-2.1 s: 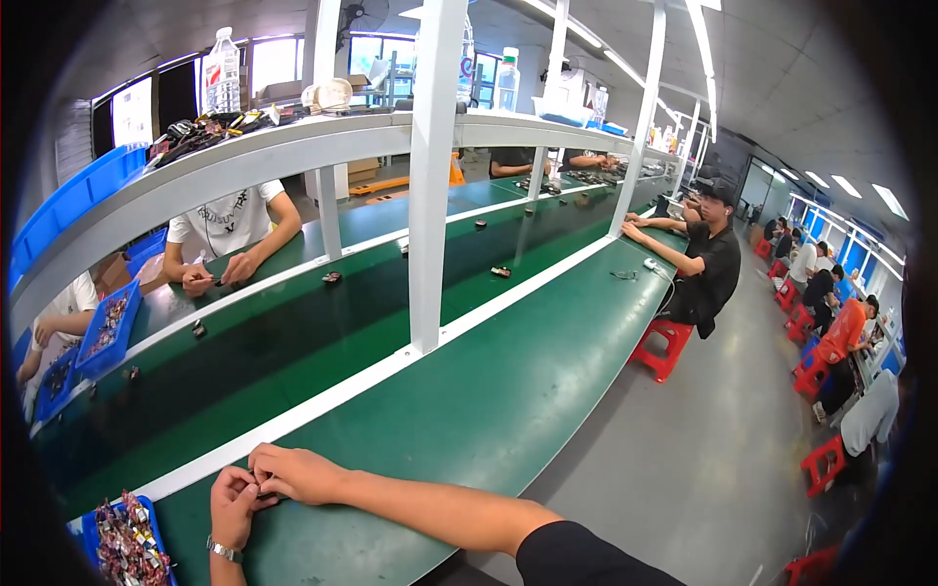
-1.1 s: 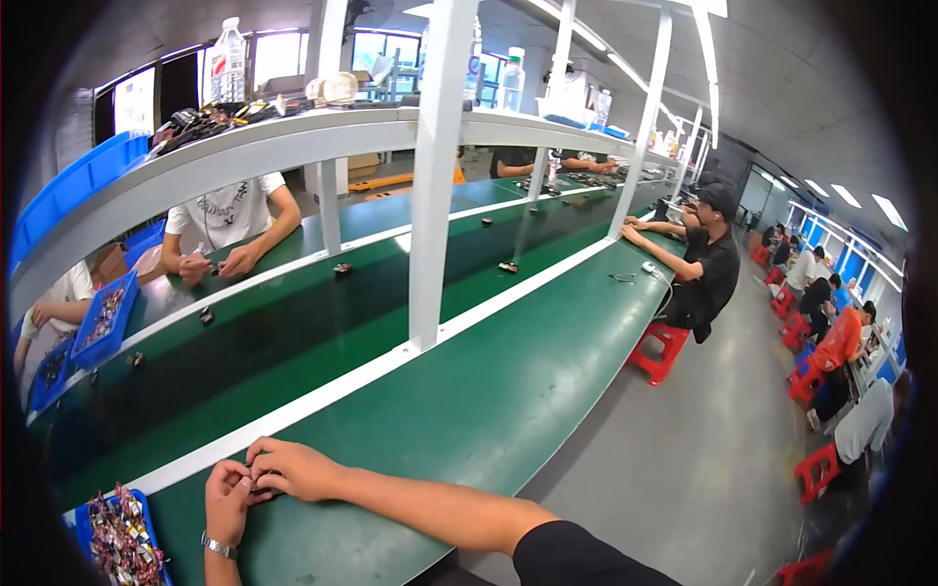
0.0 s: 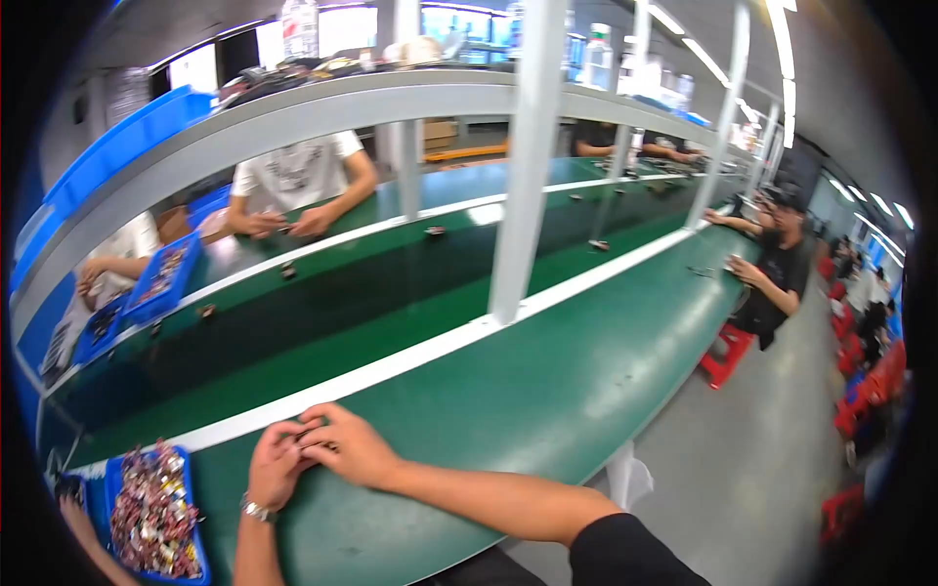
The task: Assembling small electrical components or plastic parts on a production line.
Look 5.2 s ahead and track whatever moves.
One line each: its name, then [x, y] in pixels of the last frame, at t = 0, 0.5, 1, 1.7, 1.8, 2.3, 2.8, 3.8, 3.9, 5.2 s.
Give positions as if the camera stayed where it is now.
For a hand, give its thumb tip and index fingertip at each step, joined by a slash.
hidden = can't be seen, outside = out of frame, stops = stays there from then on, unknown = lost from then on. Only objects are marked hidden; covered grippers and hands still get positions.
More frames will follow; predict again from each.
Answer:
black plastic housing with red circuit board and battery: [303, 444] [310, 435] [320, 439] [321, 436] [320, 436] [320, 431] [322, 432] [331, 448] stops
small red circuit board with silver-yellow battery: hidden hidden hidden hidden hidden hidden [348, 391] [344, 424] [342, 424] hidden
left hand: [298, 446]/[301, 427] [301, 446]/[297, 426] [311, 444]/[311, 428] [309, 442]/[314, 425] [309, 442]/[314, 424] [307, 432]/[310, 414] [308, 430]/[314, 414] [317, 442]/[321, 428] [317, 442]/[322, 429] [327, 443]/[328, 439]
right hand: [312, 449]/[307, 441] [312, 450]/[304, 442] [327, 451]/[317, 441] [328, 448]/[322, 438] [327, 447]/[322, 437] [338, 422]/[330, 408] [361, 381]/[342, 374] [348, 421]/[339, 398] [346, 421]/[338, 401] [337, 439]/[334, 432]

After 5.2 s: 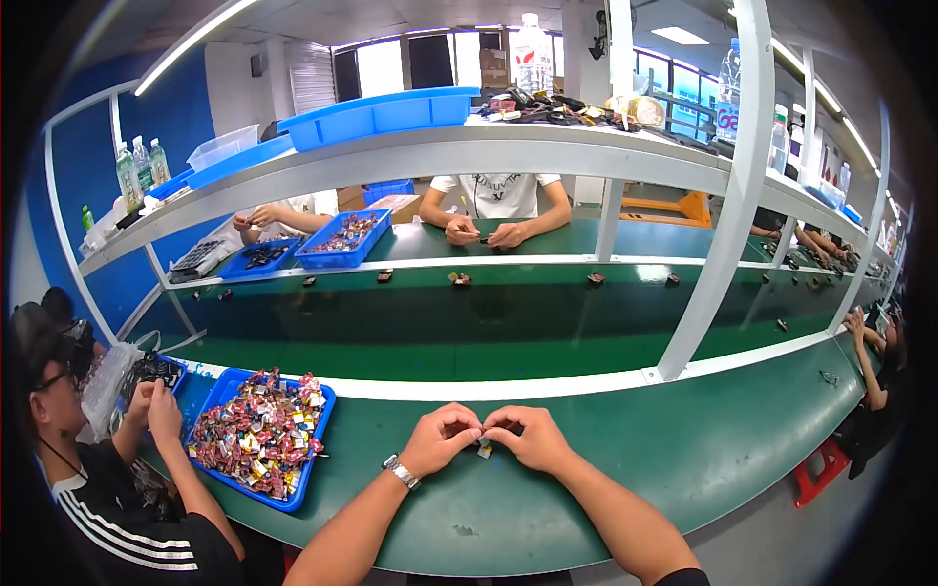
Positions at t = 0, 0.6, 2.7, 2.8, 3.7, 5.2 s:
left hand: [476, 433]/[478, 430] [474, 436]/[476, 432] [467, 444]/[472, 440] [467, 444]/[472, 439] [469, 443]/[472, 439] [434, 417]/[435, 416]
right hand: [489, 432]/[488, 425] [487, 437]/[485, 430] [483, 451]/[482, 444] [483, 451]/[482, 444] [485, 450]/[482, 443] [496, 437]/[495, 425]

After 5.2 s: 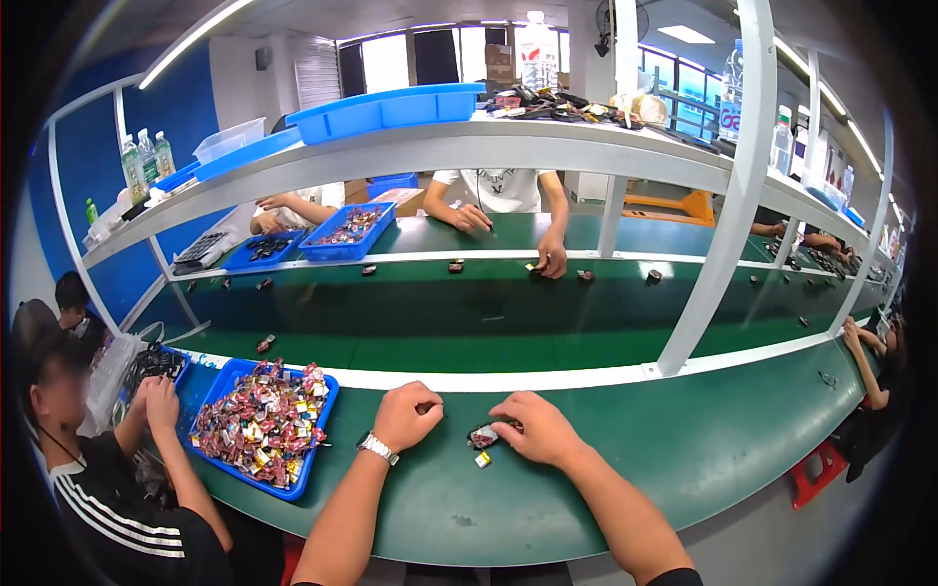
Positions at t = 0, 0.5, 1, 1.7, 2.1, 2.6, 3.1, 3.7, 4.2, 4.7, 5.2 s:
left hand: [436, 407]/[437, 407] [441, 424]/[446, 420] [443, 417]/[443, 412] [458, 420]/[462, 415] [461, 423]/[466, 419] [463, 425]/[469, 419] stops
right hand: [497, 428]/[496, 416] [493, 427]/[495, 420] [484, 447]/[486, 438] [480, 436]/[477, 432] [478, 434]/[474, 428] [480, 435]/[476, 430] [483, 435]/[479, 430] [485, 433]/[484, 429] [485, 433]/[483, 429] stops

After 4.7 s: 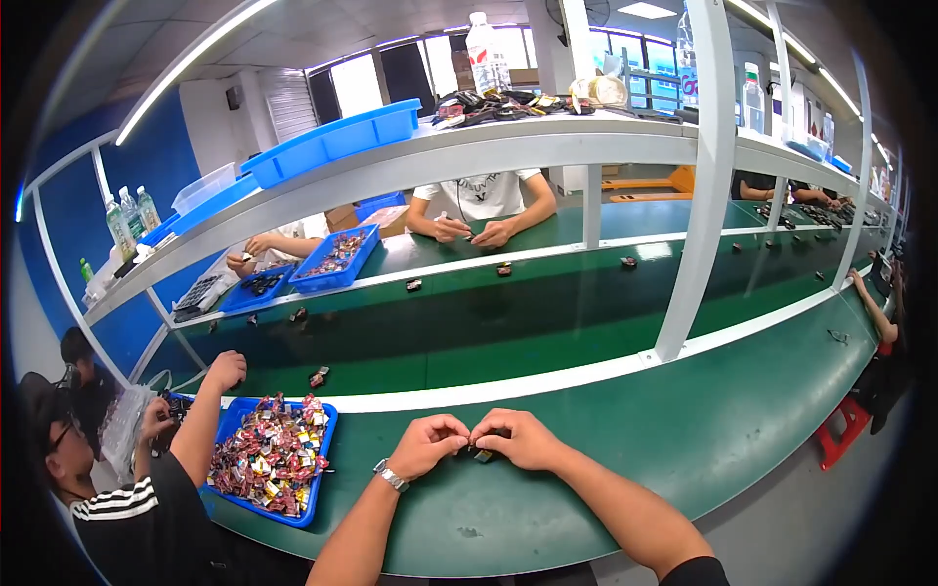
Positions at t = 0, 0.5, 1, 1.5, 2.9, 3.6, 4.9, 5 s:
black plastic housing with red circuit board and battery: [473, 448] [475, 447] [474, 448] [473, 447] [474, 447] [485, 451] [476, 428] [478, 427]
left hand: [463, 441]/[465, 437] [465, 442]/[467, 437] [465, 441]/[467, 436] [464, 440]/[466, 435] [466, 439]/[466, 434] [480, 452]/[487, 430] [468, 434]/[476, 416] [471, 434]/[476, 416]
right hand: [480, 443]/[473, 439] [481, 442]/[474, 439] [480, 440]/[475, 437] [478, 441]/[473, 438] [479, 440]/[473, 437] [495, 459]/[486, 457] [485, 439]/[483, 432] [485, 438]/[483, 431]

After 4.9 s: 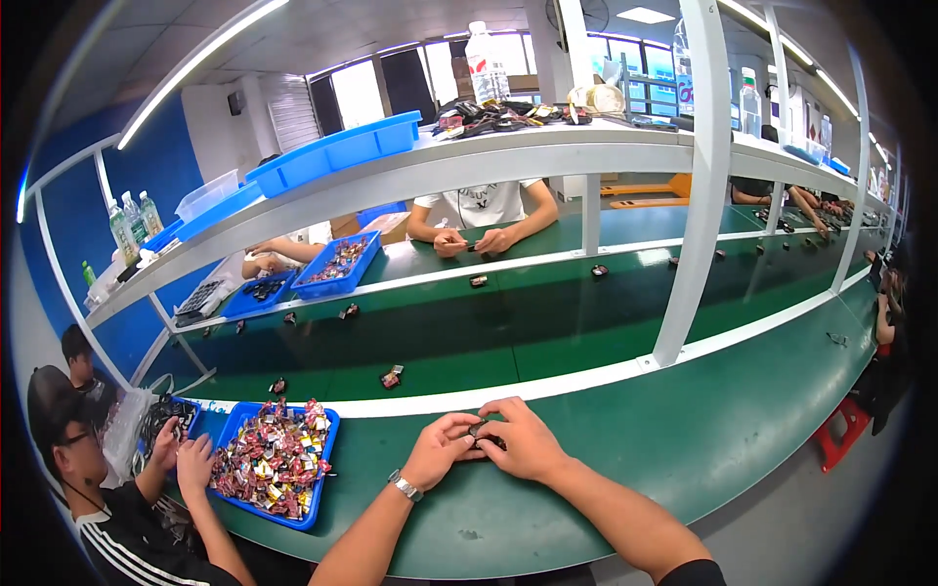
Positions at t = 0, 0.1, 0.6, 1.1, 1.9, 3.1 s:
right hand: [486, 443]/[485, 437] [486, 442]/[484, 435] [482, 441]/[479, 435] [483, 442]/[476, 434] [482, 439]/[481, 429] [483, 428]/[483, 415]

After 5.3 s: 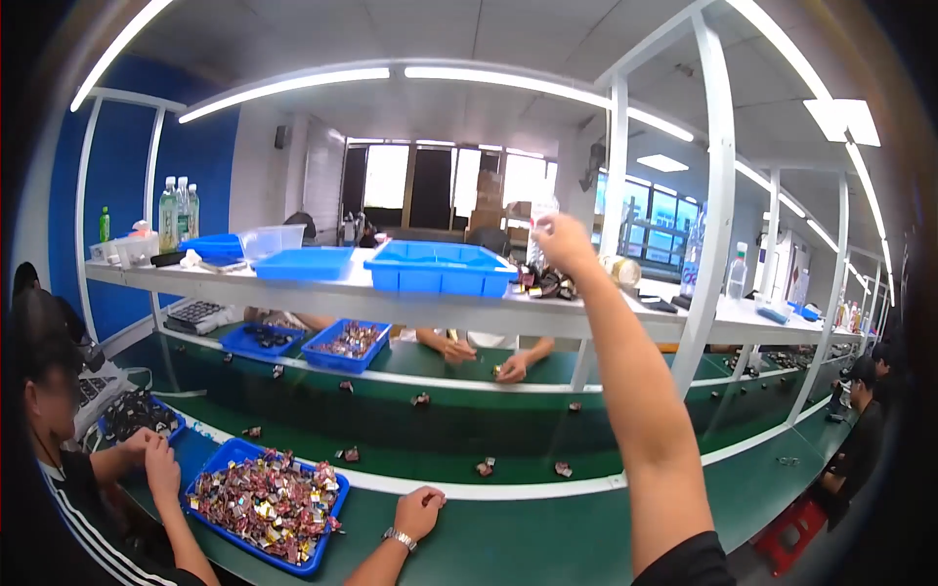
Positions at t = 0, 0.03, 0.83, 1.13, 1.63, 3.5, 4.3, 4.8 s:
black plastic housing with red circuit board and battery: [485, 467] [485, 467] [487, 469] [468, 526] [469, 514] stops
left hand: [437, 496]/[442, 497] [436, 497]/[440, 497] [433, 494]/[438, 494] [451, 501]/[462, 500] [464, 515]/[471, 501] stops
right hand: [531, 236]/[537, 231] [537, 239]/[542, 235] [481, 484]/[493, 458] [479, 533]/[465, 499] [479, 521]/[475, 511] [469, 523]/[466, 515] [473, 515]/[474, 507] [472, 516]/[473, 508]

